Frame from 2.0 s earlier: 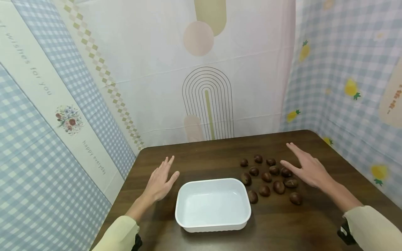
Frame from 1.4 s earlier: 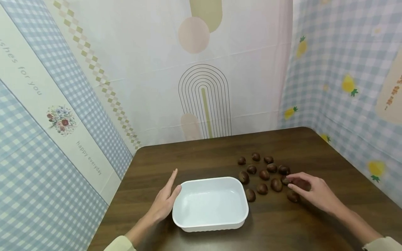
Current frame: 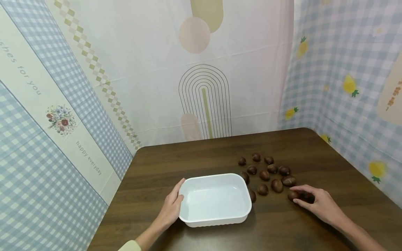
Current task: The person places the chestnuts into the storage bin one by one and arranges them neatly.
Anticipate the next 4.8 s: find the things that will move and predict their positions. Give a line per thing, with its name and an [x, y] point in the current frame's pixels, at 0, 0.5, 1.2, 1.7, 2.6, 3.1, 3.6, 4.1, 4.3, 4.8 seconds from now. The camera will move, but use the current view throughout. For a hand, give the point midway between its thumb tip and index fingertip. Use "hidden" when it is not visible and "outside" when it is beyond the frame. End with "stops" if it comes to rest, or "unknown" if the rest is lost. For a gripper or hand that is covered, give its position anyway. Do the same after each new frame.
brown chestnut: [293, 195] [295, 193] [277, 168] [239, 165] [198, 198] [193, 211] [191, 215] stops
right hand: [293, 194] [294, 191] [278, 167] [240, 165] [199, 197] [195, 209] [194, 213] [203, 178] [219, 162] [262, 156]

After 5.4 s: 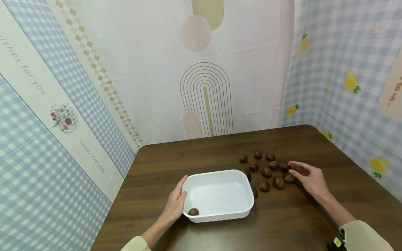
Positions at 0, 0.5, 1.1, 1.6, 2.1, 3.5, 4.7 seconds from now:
brown chestnut: [290, 178] [290, 178] [290, 178] [287, 174] [262, 162] [211, 187] [204, 209]
right hand: [290, 166] [291, 173] [291, 176] [288, 170] [265, 159] [213, 184] [206, 207]

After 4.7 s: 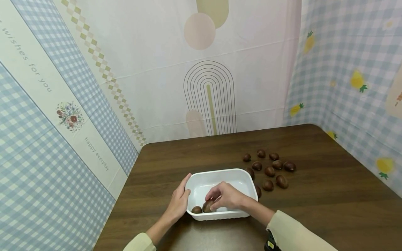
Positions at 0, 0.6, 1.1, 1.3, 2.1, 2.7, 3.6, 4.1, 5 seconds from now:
brown chestnut: [282, 181] [282, 181] [282, 181] [282, 181] [282, 181] [282, 181] [282, 181] [282, 183] [278, 172]
right hand: [209, 205] [210, 207] [211, 193] [215, 183] [255, 159] [278, 166] [281, 178] [281, 181] [276, 171]

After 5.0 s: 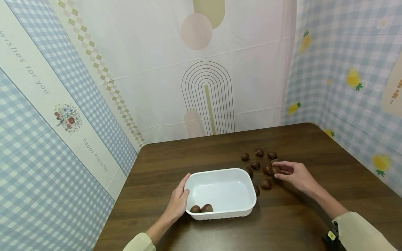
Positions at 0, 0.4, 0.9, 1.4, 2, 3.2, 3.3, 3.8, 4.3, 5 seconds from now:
brown chestnut: [276, 169] [266, 165] [250, 165] [237, 169] [229, 173] [217, 195] [217, 196] [217, 203] [218, 206] [219, 206]
right hand: [274, 169] [265, 164] [250, 163] [239, 167] [229, 172] [218, 195] [218, 195] [217, 202] [217, 203] [218, 189]

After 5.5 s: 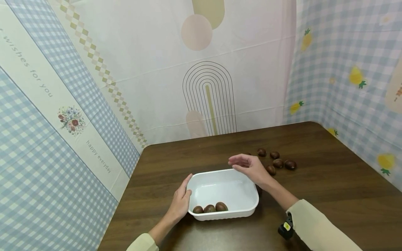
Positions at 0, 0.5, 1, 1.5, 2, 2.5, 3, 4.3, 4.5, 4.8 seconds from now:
brown chestnut: [251, 171] [251, 171] [251, 171] [252, 171] [252, 171] [252, 170] [250, 164] [238, 164] [236, 167] [233, 170]
right hand: [233, 164] [249, 160] [249, 167] [247, 170] [248, 171] [248, 171] [251, 163] [239, 164] [237, 166] [234, 170]

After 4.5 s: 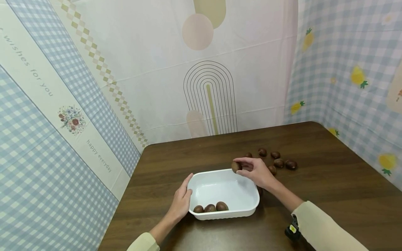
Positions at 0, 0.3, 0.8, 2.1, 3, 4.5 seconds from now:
brown chestnut: [236, 167] [233, 170] [230, 178] [229, 202] [233, 205] [233, 205]
right hand: [237, 166] [234, 170] [230, 178] [228, 199] [231, 193] [290, 157]

